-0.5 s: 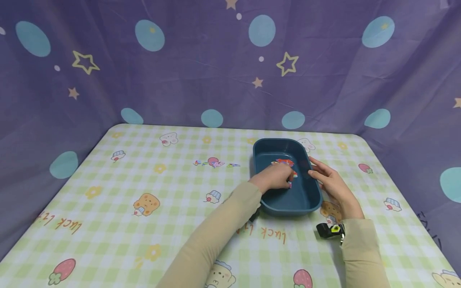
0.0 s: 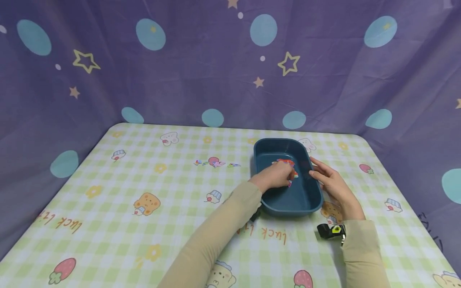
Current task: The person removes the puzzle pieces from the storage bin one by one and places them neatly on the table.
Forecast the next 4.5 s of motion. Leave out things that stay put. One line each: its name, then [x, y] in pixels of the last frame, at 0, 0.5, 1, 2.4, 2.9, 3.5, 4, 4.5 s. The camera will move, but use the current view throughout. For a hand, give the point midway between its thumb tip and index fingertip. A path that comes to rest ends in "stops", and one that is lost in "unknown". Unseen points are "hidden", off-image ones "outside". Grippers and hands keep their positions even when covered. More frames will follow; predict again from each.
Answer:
small pink-purple puzzle piece: [290, 182] [286, 168] [254, 153] [191, 162] stops
left hand: [286, 182] [280, 167] [250, 151] [185, 159] [188, 155] [227, 146] [265, 150] [288, 166]

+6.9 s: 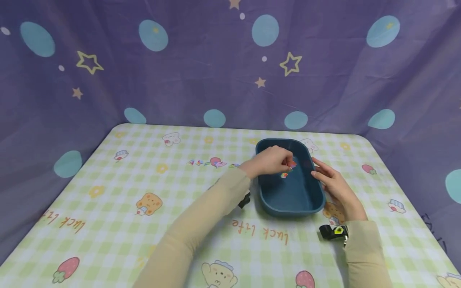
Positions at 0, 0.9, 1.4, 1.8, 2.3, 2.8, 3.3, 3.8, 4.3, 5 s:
orange and green puzzle piece: [290, 169] [258, 158] [239, 169] [235, 173] stops
left hand: [285, 169] [252, 156] [234, 166] [230, 169] [230, 165] [249, 152] [280, 161] [286, 172] [282, 177] [283, 175]

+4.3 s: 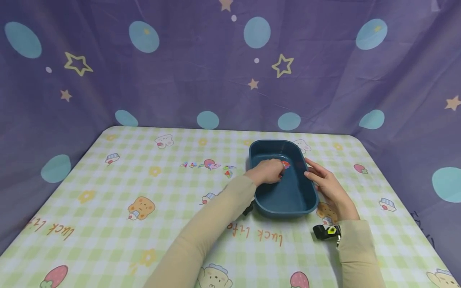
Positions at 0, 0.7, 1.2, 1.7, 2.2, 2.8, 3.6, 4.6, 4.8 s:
red and yellow puzzle piece: hidden [279, 177] [281, 174] [277, 170] [269, 162] [246, 163] [221, 173] hidden hidden
left hand: [275, 178] [276, 176] [277, 174] [276, 169] [262, 162] [242, 163] [217, 170] [222, 166] [235, 162]

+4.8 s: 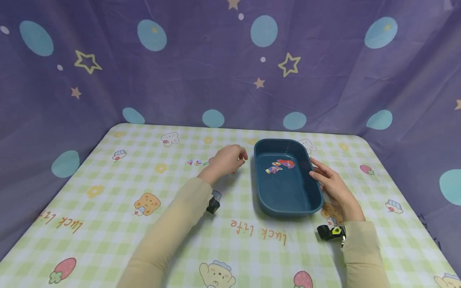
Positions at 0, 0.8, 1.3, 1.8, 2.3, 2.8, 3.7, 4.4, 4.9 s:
purple figure puzzle piece: [274, 170] hidden hidden [278, 172] [277, 173] [280, 170] [282, 161] [259, 155] [234, 156]
left hand: [240, 160] [276, 167] [272, 169] [272, 170] [270, 171] [274, 173] [280, 162] [256, 156] [230, 157]

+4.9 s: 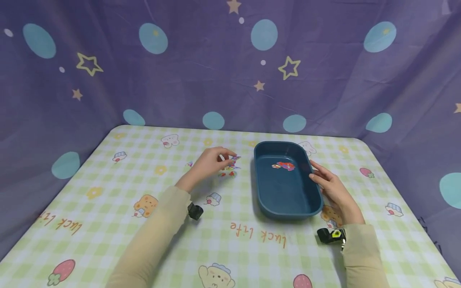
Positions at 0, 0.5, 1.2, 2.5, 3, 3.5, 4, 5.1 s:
purple figure puzzle piece: [234, 158] [216, 170] [208, 175] hidden [208, 176] stops
left hand: [230, 159] [213, 165] [203, 172] [260, 156] [276, 162] [276, 164] [275, 169] [272, 172]

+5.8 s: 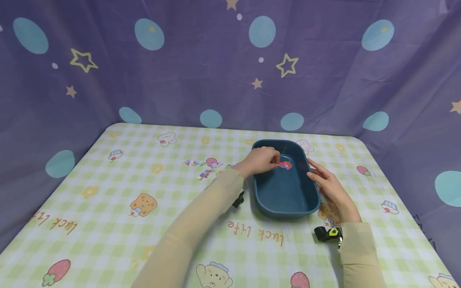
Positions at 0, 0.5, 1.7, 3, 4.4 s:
small red and cream puzzle piece: [274, 166] [265, 157] [204, 162] [196, 172] [196, 172]
left hand: [272, 166] [261, 158] [200, 162] [202, 160] [279, 163]

